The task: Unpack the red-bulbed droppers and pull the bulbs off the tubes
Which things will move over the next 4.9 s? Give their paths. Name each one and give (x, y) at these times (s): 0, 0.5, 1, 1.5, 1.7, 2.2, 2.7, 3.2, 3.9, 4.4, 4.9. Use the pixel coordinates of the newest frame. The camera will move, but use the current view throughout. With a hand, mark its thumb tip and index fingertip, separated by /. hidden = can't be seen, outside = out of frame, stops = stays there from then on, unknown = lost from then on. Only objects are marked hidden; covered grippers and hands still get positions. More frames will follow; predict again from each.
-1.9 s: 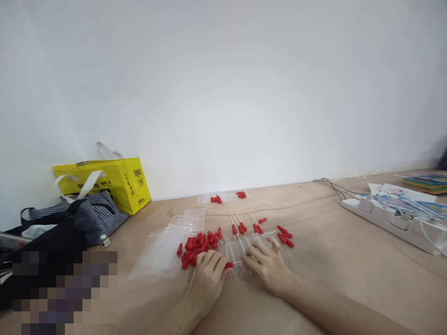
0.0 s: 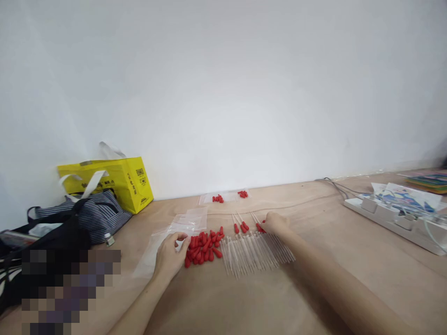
clear dropper with red bulb: (259, 225) (262, 223) (244, 270) (246, 275) (248, 272) hidden hidden hidden hidden hidden hidden
clear dropper with red bulb: (256, 223) (256, 223) (256, 223) (256, 223) (256, 223) (256, 223) (256, 223) (260, 225) (253, 247) (245, 271) hidden
left hand: (188, 238)/(187, 240) (198, 242)/(199, 243) (235, 271)/(238, 266) (239, 276)/(238, 275) (240, 274)/(239, 274) (219, 255)/(222, 260) (235, 244)/(238, 244) (240, 248)/(240, 240) (228, 263)/(236, 250) (235, 269)/(239, 274) (218, 256)/(224, 260)
right hand: (261, 225)/(266, 225) (263, 222)/(265, 227) (255, 268)/(253, 274) (261, 270)/(262, 279) (266, 265)/(262, 275) (281, 235)/(274, 237) (274, 225)/(279, 227) (264, 219)/(268, 222) (257, 244)/(260, 248) (255, 269)/(250, 270) (279, 241)/(273, 239)

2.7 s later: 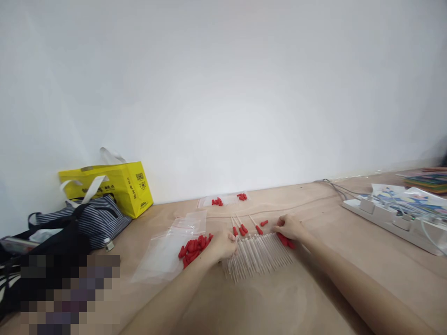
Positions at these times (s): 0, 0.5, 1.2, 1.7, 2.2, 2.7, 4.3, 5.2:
clear dropper with red bulb: (257, 226) (257, 227) (250, 249) (242, 273) hidden hidden hidden hidden
clear dropper with red bulb: (243, 225) (243, 225) (243, 225) (243, 225) (243, 225) hidden (243, 226) (245, 281)
left hand: (233, 247)/(237, 247) (238, 251)/(239, 243) (226, 266)/(234, 253) (233, 272)/(237, 277) (216, 259)/(222, 264) (252, 233)/(254, 228) (216, 258)/(221, 262) (235, 280)/(240, 283)
right hand: (273, 227)/(278, 230) (263, 222)/(267, 224) (255, 246)/(259, 251) (253, 272)/(248, 273) (277, 244)/(271, 242) (284, 224)/(288, 230) (244, 227)/(247, 228) (255, 279)/(254, 283)

